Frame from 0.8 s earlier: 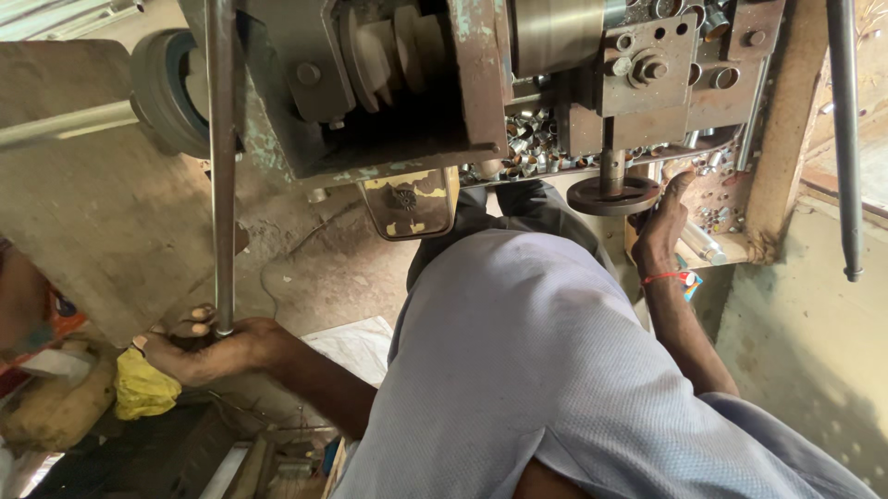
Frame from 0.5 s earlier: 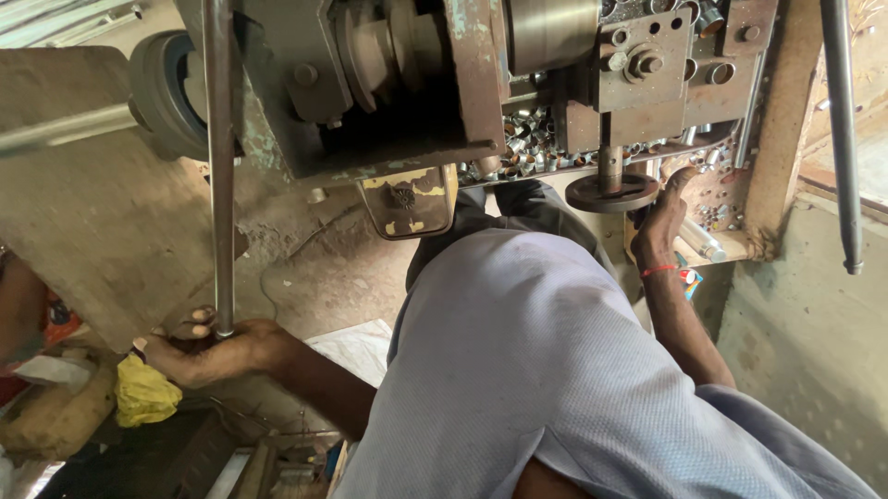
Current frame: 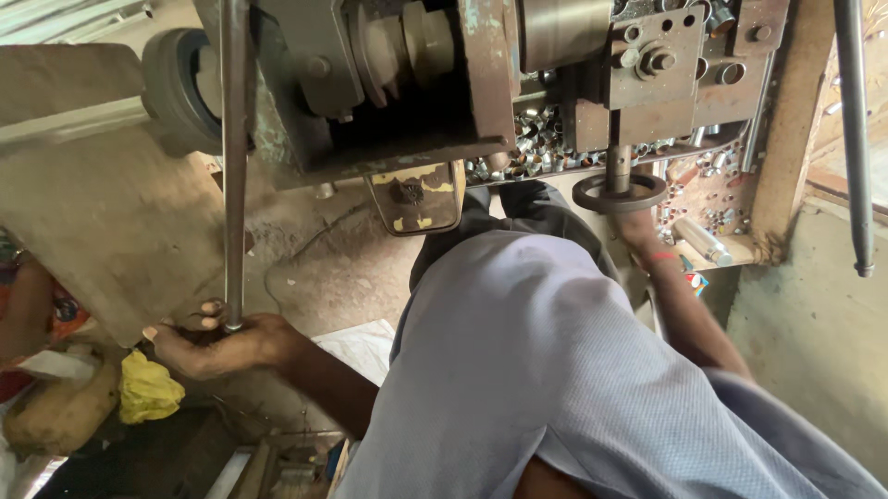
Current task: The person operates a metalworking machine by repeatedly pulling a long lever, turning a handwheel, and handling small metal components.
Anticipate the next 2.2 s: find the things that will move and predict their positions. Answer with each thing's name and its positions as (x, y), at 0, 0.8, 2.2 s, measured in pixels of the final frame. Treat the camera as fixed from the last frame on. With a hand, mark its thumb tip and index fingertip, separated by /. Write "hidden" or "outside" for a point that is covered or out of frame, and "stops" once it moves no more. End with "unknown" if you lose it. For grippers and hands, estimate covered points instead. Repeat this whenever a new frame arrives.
left hand: (195, 318)/(148, 334) (155, 342)/(164, 314) (202, 325)/(164, 334)
right hand: (613, 188)/(602, 182) (598, 199)/(589, 192) (576, 187)/(583, 179)

